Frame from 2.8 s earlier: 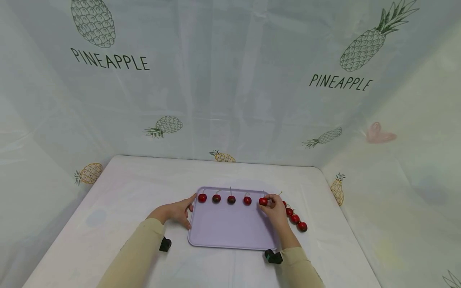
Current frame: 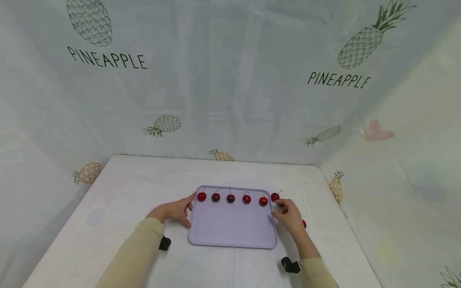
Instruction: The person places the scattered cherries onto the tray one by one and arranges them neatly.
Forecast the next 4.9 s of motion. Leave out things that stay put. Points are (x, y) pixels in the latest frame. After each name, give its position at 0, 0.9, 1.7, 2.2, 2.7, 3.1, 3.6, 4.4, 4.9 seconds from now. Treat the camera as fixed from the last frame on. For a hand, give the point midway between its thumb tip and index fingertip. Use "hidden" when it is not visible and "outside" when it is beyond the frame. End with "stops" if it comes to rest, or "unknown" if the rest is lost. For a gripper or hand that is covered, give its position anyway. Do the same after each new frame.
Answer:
red cherry: hidden (288, 211) (288, 212) (278, 208) (261, 207) (247, 206) (232, 208) (209, 212) (201, 213)
right hand: (277, 211) (292, 216) (290, 215) (279, 211) (260, 210) (246, 209) (229, 212) (209, 215) (200, 217)

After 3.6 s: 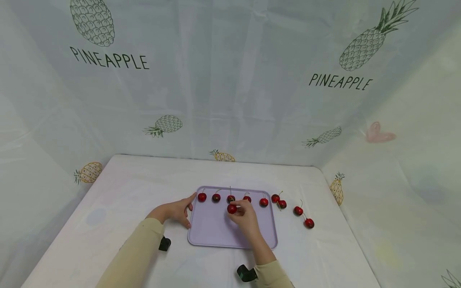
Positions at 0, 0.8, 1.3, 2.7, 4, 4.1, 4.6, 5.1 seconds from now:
red cherry: (232, 209) (210, 212) (201, 213) (198, 218) stops
right hand: (229, 213) (210, 216) (200, 218) (197, 223) (198, 222) (199, 222) (224, 216) (261, 215)

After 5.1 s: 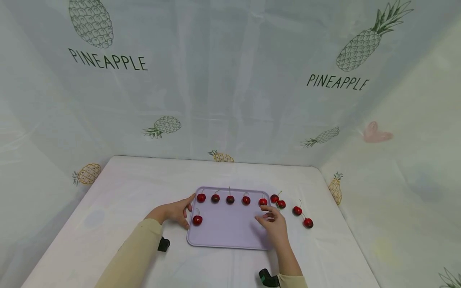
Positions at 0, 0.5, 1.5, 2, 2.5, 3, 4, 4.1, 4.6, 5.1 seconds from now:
red cherry: (297, 210) (297, 210) (298, 210) (298, 211) (292, 210) (276, 207) (238, 213) (235, 213) (222, 217) (214, 217)
right hand: (260, 215) (287, 215) (301, 214) (301, 214) (293, 212) (277, 210) (237, 217) (234, 218) (219, 221) (211, 222)

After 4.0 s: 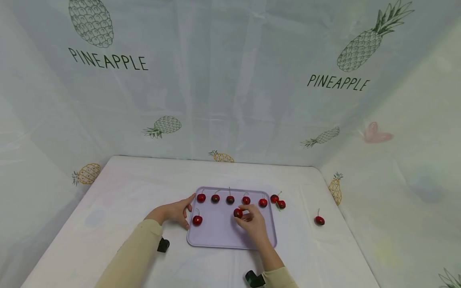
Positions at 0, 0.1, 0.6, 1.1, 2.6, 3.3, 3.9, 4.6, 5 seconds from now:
red cherry: (238, 213) (235, 214) (223, 217) (214, 218) (213, 221) stops
right hand: (237, 217) (234, 218) (219, 221) (211, 222) (210, 225) (211, 225) (241, 221) (283, 226) (305, 222)

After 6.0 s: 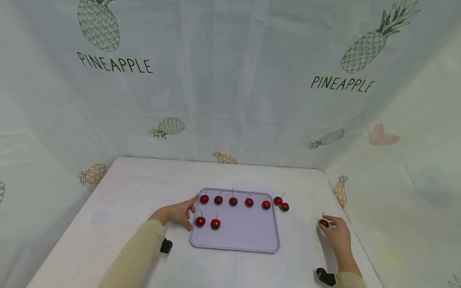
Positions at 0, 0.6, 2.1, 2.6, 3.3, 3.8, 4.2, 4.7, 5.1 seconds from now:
red cherry: (323, 223) (323, 223) (282, 217) (266, 219) (249, 223) (237, 225) (234, 225) stops
right hand: (327, 225) (325, 226) (282, 220) (266, 224) (248, 228) (237, 229) (232, 229) stops

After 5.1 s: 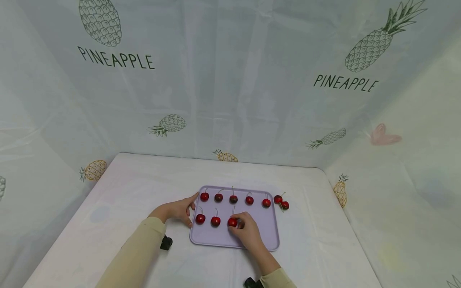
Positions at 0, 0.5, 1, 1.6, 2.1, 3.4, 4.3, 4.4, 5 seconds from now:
right hand: (230, 226) (230, 226) (230, 226) (230, 227) (230, 227) (248, 220) (286, 209) stops

